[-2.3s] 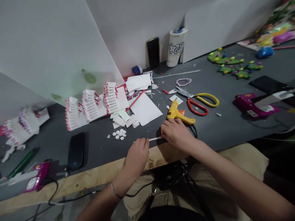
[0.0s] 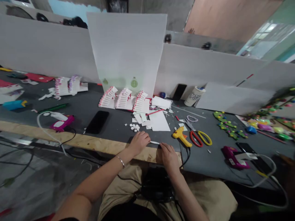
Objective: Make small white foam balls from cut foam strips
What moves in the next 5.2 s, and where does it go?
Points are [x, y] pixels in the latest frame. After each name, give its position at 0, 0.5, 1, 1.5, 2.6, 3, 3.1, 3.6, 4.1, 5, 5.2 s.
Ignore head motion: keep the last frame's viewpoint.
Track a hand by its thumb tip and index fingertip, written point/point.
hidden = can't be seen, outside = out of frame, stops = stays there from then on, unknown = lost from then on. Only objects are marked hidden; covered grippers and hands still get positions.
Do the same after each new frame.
white foam strip: [154, 142] [155, 143] [156, 144] [155, 146] [156, 146] [156, 145] [156, 145] [156, 145] [156, 145] [164, 129] [162, 127]
left hand: [150, 142]/[149, 144] [148, 144]/[148, 145] [150, 145]/[151, 143] [147, 145]/[146, 146] [146, 145]/[147, 146] [149, 143]/[147, 145] [149, 142]/[147, 145] [149, 141]/[147, 142] [148, 142]/[147, 144] [155, 129]/[159, 132] [155, 127]/[157, 130]
right hand: [164, 150]/[158, 144] [162, 146]/[159, 142] [162, 147]/[161, 147] [163, 147]/[163, 150] [165, 146]/[165, 150] [165, 145]/[166, 149] [166, 145]/[166, 148] [165, 144]/[166, 146] [165, 146]/[164, 149] [174, 130]/[171, 131] [170, 129]/[169, 129]

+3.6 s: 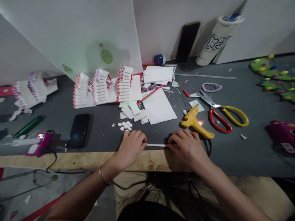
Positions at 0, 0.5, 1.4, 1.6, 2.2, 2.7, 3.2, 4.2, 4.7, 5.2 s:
white foam strip: [157, 145] [157, 145] [163, 124] [160, 122] [156, 120] [157, 118] [158, 120] [170, 115] [177, 109] [177, 110]
left hand: [146, 142]/[145, 144] [146, 144]/[145, 146] [151, 127]/[157, 130] [150, 125]/[155, 128] [152, 120]/[155, 121] [149, 118]/[150, 119] [150, 122]/[152, 123] [162, 117]/[162, 119] [159, 115]/[160, 116] [156, 114]/[155, 117]
right hand: [169, 141]/[171, 144] [170, 143]/[169, 146] [179, 124]/[175, 127] [173, 122]/[172, 123] [163, 119]/[164, 118] [163, 122]/[161, 109] [166, 122]/[167, 123] [167, 117]/[165, 117] [184, 103]/[178, 107] [185, 106]/[182, 109]

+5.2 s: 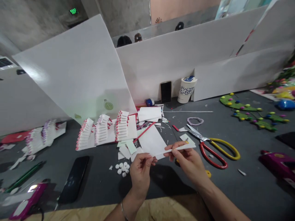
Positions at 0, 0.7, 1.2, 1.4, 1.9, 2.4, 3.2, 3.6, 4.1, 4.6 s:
white foam strip: [168, 151] [168, 150] [168, 151] [168, 150] [169, 152] [168, 154] [167, 153] [167, 151] [173, 151] [175, 151]
left hand: [151, 157]/[151, 158] [156, 155]/[157, 154] [159, 158]/[160, 154] [157, 158]/[157, 152] [157, 158]/[156, 159] [159, 157]/[159, 154] [160, 159]/[161, 162] [160, 159]/[161, 162] [157, 163]/[158, 162] [158, 157]/[157, 153]
right hand: [172, 149]/[173, 150] [172, 147]/[174, 148] [169, 149]/[169, 150] [169, 148]/[169, 150] [170, 150]/[171, 152] [168, 153]/[169, 154] [167, 150]/[168, 152] [163, 160]/[161, 155] [166, 153]/[166, 159] [167, 153]/[166, 158]

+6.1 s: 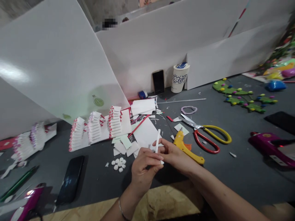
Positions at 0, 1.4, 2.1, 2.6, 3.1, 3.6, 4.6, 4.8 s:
white foam strip: [157, 144] [163, 138] [167, 143] [168, 143] [165, 146] [162, 144] [157, 175] [160, 178]
left hand: [163, 165]/[163, 166] [152, 156]/[156, 154] [157, 154]/[160, 157] [155, 158]/[153, 153] [156, 153]/[153, 153] [152, 155]/[156, 155] [147, 178]/[150, 177] [150, 180]/[151, 181]
right hand: [154, 155]/[154, 147] [159, 150]/[163, 127] [160, 148]/[176, 125] [162, 146]/[172, 124] [158, 151]/[165, 128] [161, 145]/[159, 144] [167, 172]/[165, 176] [170, 177]/[169, 181]

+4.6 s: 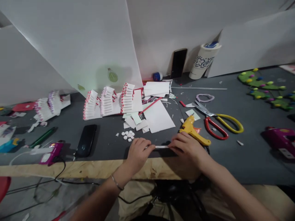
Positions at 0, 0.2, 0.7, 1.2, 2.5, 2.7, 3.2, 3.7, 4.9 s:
white foam strip: [161, 147] [163, 150] [165, 151] [166, 150] [168, 153] [168, 152] [160, 147] [177, 139] [181, 147]
left hand: [152, 147]/[155, 148] [153, 151]/[154, 152] [157, 151]/[158, 151] [160, 150]/[160, 150] [160, 153]/[163, 154] [162, 155]/[163, 153] [174, 149]/[172, 151] [173, 140]/[175, 142] [180, 148]/[179, 150]
right hand: [171, 146]/[169, 149] [172, 151]/[170, 154] [175, 151]/[172, 152] [174, 152]/[173, 152] [179, 156]/[174, 157] [181, 156]/[174, 155] [179, 148]/[176, 151] [179, 139]/[177, 140] [184, 146]/[182, 150]

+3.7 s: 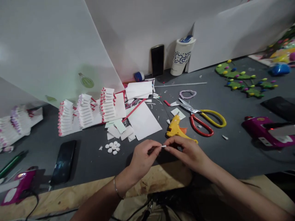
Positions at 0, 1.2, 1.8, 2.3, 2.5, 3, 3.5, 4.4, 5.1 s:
white foam strip: [164, 146] [167, 158] [168, 166] [164, 156] [164, 156] [166, 159] [166, 164] [165, 155] [165, 157]
left hand: [160, 149]/[162, 150] [166, 159]/[166, 160] [169, 167]/[167, 168] [165, 157]/[164, 158] [164, 157]/[165, 158] [164, 159]/[165, 161] [167, 164]/[166, 162] [162, 156]/[167, 156] [163, 157]/[164, 161]
right hand: [165, 147]/[164, 148] [170, 156]/[169, 161] [167, 165]/[169, 165] [166, 157]/[166, 159] [167, 157]/[166, 159] [168, 158]/[169, 161] [166, 163]/[168, 166] [168, 155]/[167, 158] [167, 157]/[168, 160]

